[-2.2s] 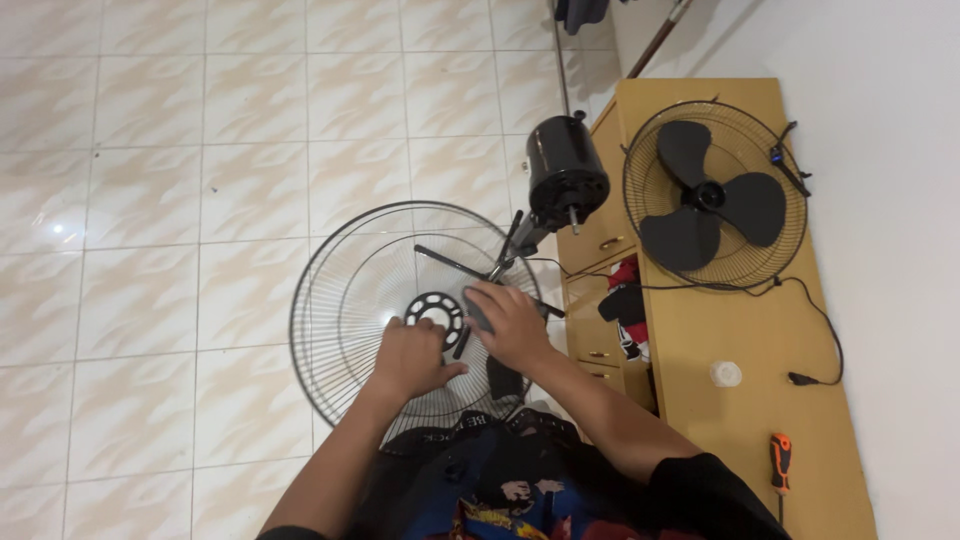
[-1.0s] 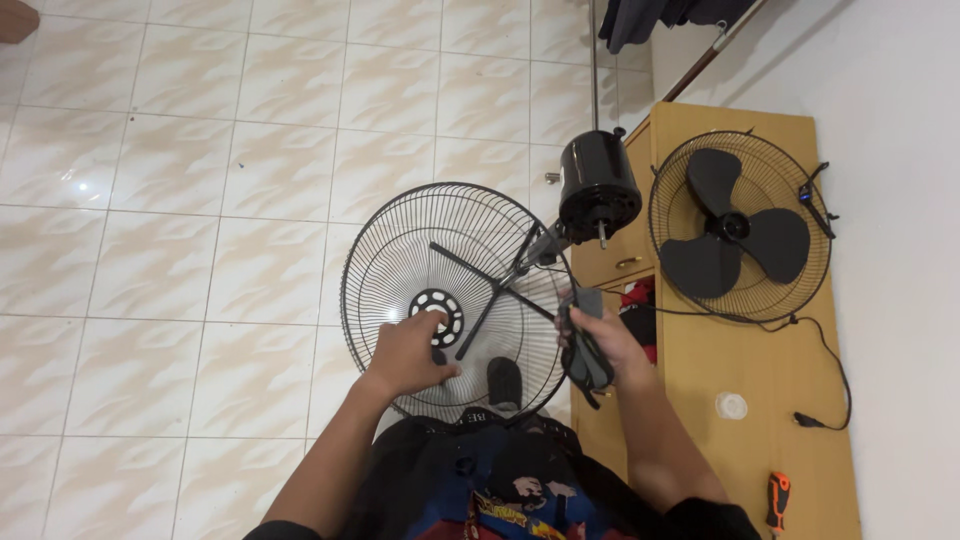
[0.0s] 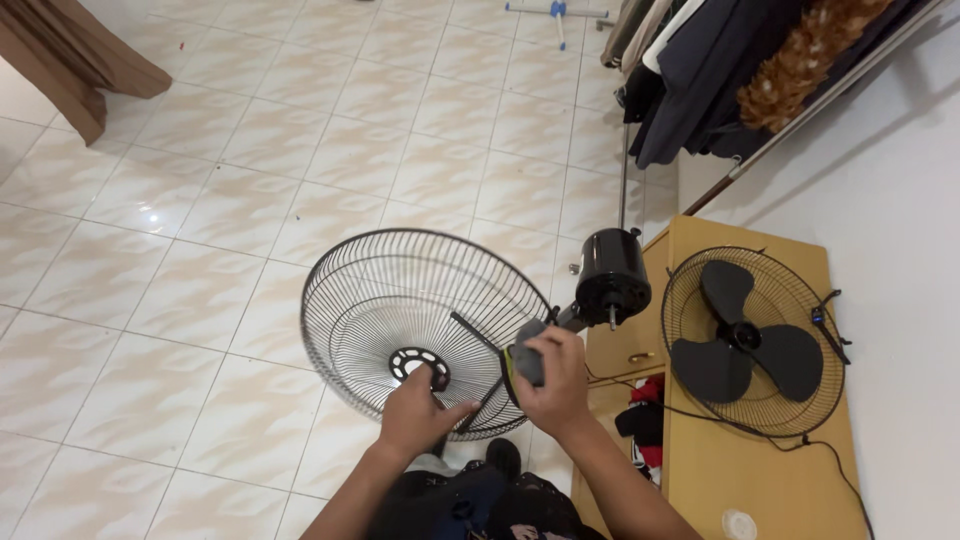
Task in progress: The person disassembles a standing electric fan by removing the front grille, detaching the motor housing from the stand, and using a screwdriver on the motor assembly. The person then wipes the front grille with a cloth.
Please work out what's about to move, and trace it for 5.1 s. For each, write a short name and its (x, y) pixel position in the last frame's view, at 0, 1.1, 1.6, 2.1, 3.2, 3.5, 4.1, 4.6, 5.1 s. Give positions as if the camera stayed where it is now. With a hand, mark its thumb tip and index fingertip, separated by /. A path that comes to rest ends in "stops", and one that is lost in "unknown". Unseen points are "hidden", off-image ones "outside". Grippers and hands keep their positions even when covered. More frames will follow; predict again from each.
black wire fan grille with open ring hub: (426, 336) (421, 361) (421, 363) (421, 363) (418, 372) (429, 369) (411, 423) (403, 457) (450, 482)
gray and yellow cloth: (525, 357) (485, 386) (461, 392) (455, 387) (502, 401) (563, 382) (557, 443) (519, 452) (446, 486)
left hand: (476, 403)/(436, 386) (459, 428)/(428, 400) (460, 429)/(430, 398) (457, 430)/(429, 399) (453, 431)/(420, 403) (446, 442)/(418, 410) (427, 457)/(423, 431) (393, 500)/(417, 470) (447, 534)/(451, 488)
right hand: (522, 371)/(531, 344) (487, 393)/(477, 360) (470, 416)/(446, 380) (465, 415)/(442, 381) (504, 385)/(500, 365) (570, 350)/(564, 341) (538, 457)/(535, 447) (503, 422)/(481, 416) (437, 460)/(416, 442)

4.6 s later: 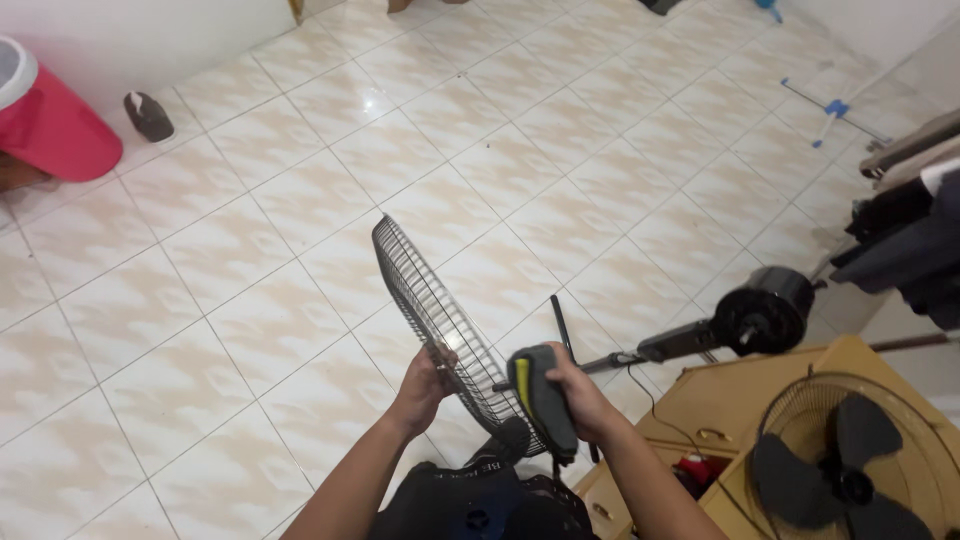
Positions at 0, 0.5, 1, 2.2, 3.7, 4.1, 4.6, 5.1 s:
black wire fan grille with open ring hub: (447, 336) (470, 380) (461, 406) (411, 321) (456, 424) (469, 403) (532, 433) (576, 436)
gray and yellow cloth: (542, 397) (459, 384) (476, 326) (435, 473) outside (532, 513) outside (688, 538)
left hand: (423, 358)/(448, 356) (447, 411)/(463, 389) (428, 446)/(450, 437) (330, 320)/(406, 342) (451, 484)/(436, 413) (485, 451)/(478, 434) (537, 482)/(517, 426) (590, 463)/(568, 408)
right hand: (546, 364)/(530, 350) (488, 342)/(479, 319) (496, 296)/(507, 275) (433, 478)/(439, 441) outside/(468, 503) (500, 508)/(506, 474) (560, 522)/(583, 469) (594, 493)/(632, 472)

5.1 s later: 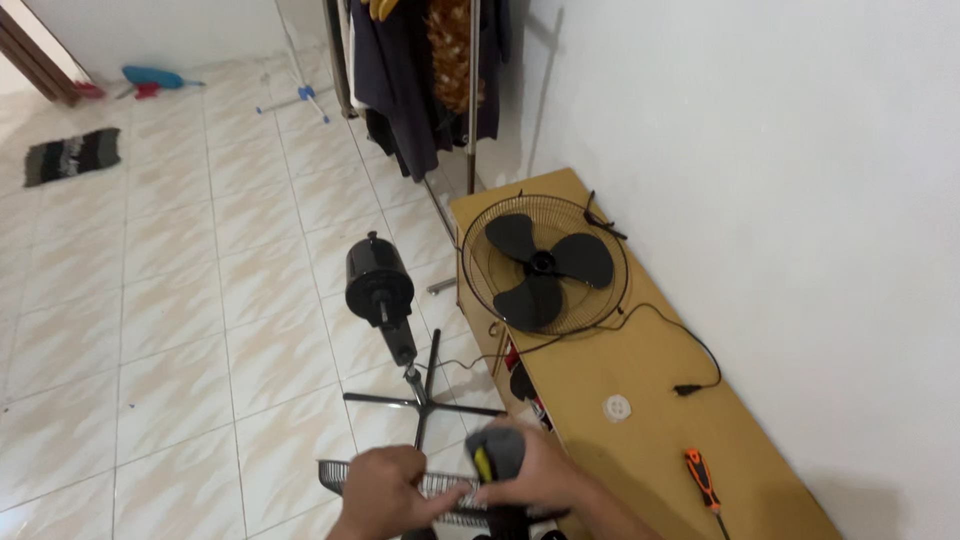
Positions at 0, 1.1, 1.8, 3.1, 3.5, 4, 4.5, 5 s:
black wire fan grille with open ring hub: (435, 490) (446, 465) (501, 391) (492, 377) (480, 367) (455, 389) (456, 378) (459, 380)
gray and yellow cloth: (498, 459) (535, 417) (565, 444) (656, 481) stops
left hand: (462, 485)/(409, 489) (467, 450)/(413, 467) (389, 389)/(385, 439) (339, 403)/(352, 444) (324, 406)/(339, 442) (308, 417)/(303, 399) (364, 412)/(306, 389) (314, 395)/(332, 431)
right hand: (480, 498)/(485, 441) (542, 388)/(543, 378) (577, 423)/(579, 407) (609, 432)/(619, 417) (632, 394)/(613, 411) (623, 407)/(586, 395) (604, 391)/(601, 405) (567, 385)/(576, 382)

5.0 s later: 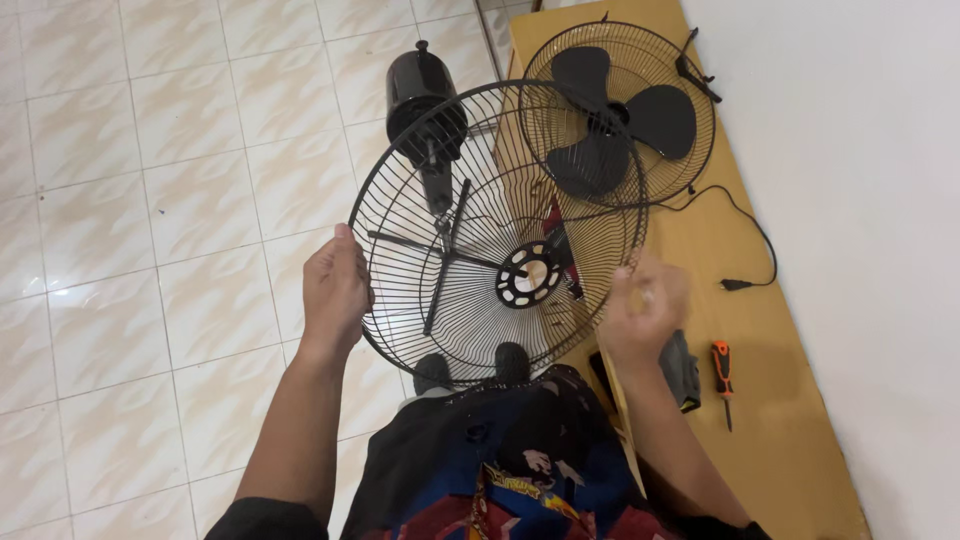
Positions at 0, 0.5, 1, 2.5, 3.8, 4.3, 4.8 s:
black wire fan grille with open ring hub: (501, 240) (521, 243) (651, 271) (466, 225) (446, 206) (470, 237) (449, 206)
left hand: (339, 226)/(357, 268) (357, 259)/(373, 291) (513, 363)/(487, 356) (319, 269)/(315, 253) (323, 287)/(322, 288) (350, 278)/(354, 275) (327, 258)/(332, 257)
right hand: (621, 267)/(631, 266) (551, 275)/(539, 316) (682, 272)/(610, 266) (571, 246)/(574, 243) (591, 217)/(583, 209) (609, 183)/(600, 179) (597, 152)/(594, 125)

